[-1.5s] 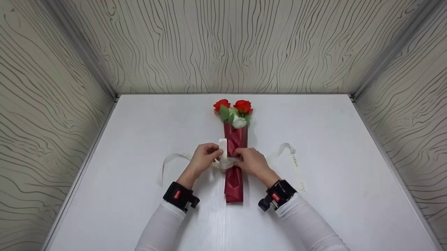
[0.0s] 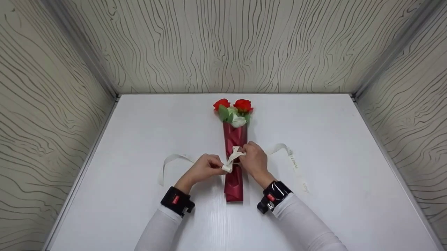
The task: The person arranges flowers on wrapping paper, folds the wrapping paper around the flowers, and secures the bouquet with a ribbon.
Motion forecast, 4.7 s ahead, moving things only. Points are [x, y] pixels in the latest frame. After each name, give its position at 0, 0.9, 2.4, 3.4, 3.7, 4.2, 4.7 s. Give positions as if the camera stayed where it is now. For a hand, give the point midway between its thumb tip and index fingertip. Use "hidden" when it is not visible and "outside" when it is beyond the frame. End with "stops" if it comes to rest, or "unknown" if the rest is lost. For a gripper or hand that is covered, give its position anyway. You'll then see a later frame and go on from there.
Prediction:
left hand: [233, 177] [236, 153] [230, 151] [214, 152] [209, 153] [203, 153] [202, 153]
right hand: [248, 159] [247, 161] [255, 161] [268, 154] [271, 156] [272, 161] [274, 158]

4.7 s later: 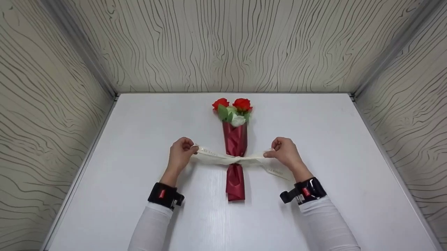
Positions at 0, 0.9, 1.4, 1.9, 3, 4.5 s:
left hand: [201, 152] [199, 153] [198, 152] [196, 151] [190, 157] unknown
right hand: [274, 158] [273, 158] [277, 154] [278, 150] [285, 156] unknown

